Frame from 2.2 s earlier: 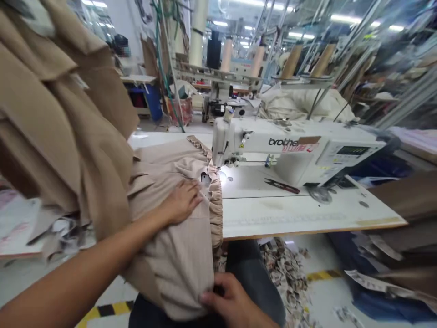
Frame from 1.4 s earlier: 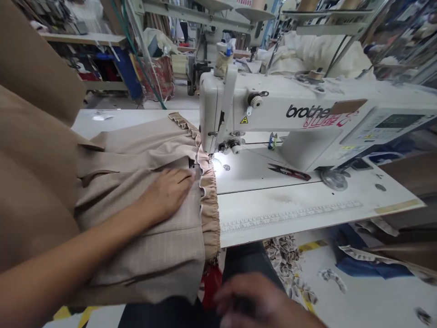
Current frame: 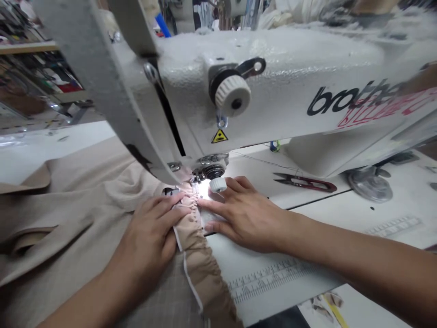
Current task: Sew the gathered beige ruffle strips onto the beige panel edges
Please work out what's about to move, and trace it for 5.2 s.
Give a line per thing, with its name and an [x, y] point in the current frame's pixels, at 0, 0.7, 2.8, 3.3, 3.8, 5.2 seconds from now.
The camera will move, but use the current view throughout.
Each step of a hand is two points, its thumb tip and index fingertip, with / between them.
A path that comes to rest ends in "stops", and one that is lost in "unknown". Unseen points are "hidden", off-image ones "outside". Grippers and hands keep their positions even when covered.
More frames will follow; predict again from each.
beige garment panel with ruffle: [116, 228] [115, 224] [129, 232] [121, 235] [76, 288] hidden
left hand: [179, 222]/[194, 213] [181, 218]/[197, 209] [187, 213]/[200, 201] [186, 213]/[198, 205] outside unknown
right hand: [203, 228]/[196, 202] [204, 225]/[194, 199] [196, 165]/[195, 160] [203, 206]/[194, 199] outside/[245, 301] unknown

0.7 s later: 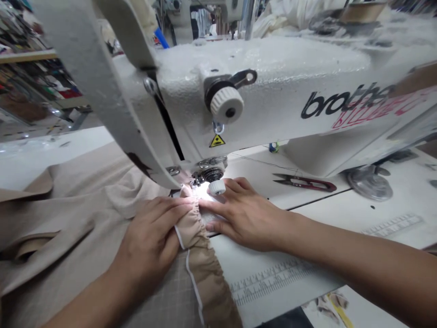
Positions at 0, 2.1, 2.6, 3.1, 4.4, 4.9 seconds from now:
beige garment panel with ruffle: [116, 228] [130, 235] [123, 238] [78, 292] hidden [151, 211]
left hand: [181, 220]/[197, 211] [188, 215]/[200, 203] [186, 216]/[198, 207] outside unknown
right hand: [204, 227]/[194, 202] [196, 168]/[195, 162] [203, 208]/[194, 201] outside/[246, 303] unknown

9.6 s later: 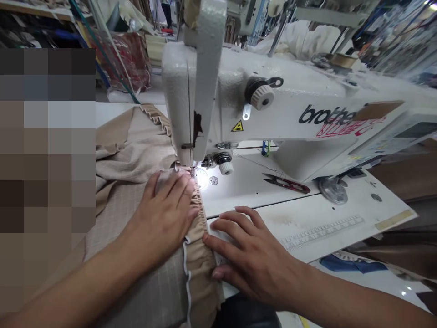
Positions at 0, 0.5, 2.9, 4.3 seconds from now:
beige garment panel with ruffle: [140, 210] [144, 209] [133, 249] [143, 246]
left hand: [197, 206]/[196, 184] [195, 198]/[192, 178] outside/[86, 281] [229, 320]/[227, 280]
right hand: [210, 273]/[204, 240] [205, 247]/[201, 221] outside/[189, 291] [223, 276]/[205, 249]

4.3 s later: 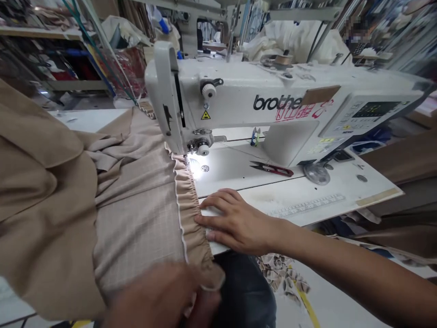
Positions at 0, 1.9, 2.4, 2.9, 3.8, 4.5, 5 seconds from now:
beige garment panel with ruffle: [143, 210] [136, 188] [141, 190] [143, 188] [144, 170] [140, 168] [141, 163]
right hand: [206, 236]/[194, 219] [207, 257]/[189, 232] [209, 225]/[195, 210] [205, 228]/[195, 215] [198, 212]/[190, 198] [193, 196]/[188, 184] [192, 185]/[188, 173]

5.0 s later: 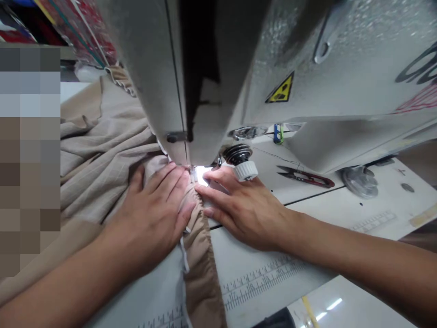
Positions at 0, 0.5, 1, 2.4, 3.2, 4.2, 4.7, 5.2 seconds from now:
beige garment panel with ruffle: [116, 178] [112, 173] [98, 170] outside hidden hidden hidden hidden
red and black thread snips: [306, 178] [306, 178] [306, 178] [216, 273] hidden hidden hidden hidden
left hand: [192, 202]/[190, 176] [189, 201]/[193, 185] [191, 201]/[193, 180] unknown
right hand: [203, 208]/[194, 186] [205, 202]/[197, 184] [214, 189]/[210, 177] [209, 312]/[204, 298] unknown

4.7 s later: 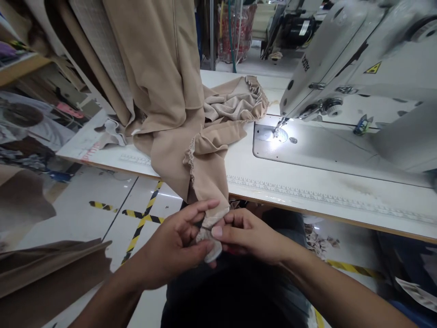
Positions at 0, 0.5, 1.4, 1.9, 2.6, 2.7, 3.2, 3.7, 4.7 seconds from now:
beige garment panel with ruffle: [208, 150] [195, 152] [198, 141] [210, 135] [224, 140] [225, 141] [214, 147] [194, 127] [197, 115]
red and black thread snips: hidden hidden [253, 22] [327, 133] [305, 174] [302, 173] [339, 155] [393, 147] [393, 147]
right hand: [211, 234]/[224, 249] [176, 217]/[171, 207] [239, 80]/[231, 74] [287, 117]/[248, 150] [275, 169]/[263, 191] [273, 171]/[265, 192] [315, 156]/[305, 163] [406, 174]/[406, 171] [297, 160]/[291, 157]

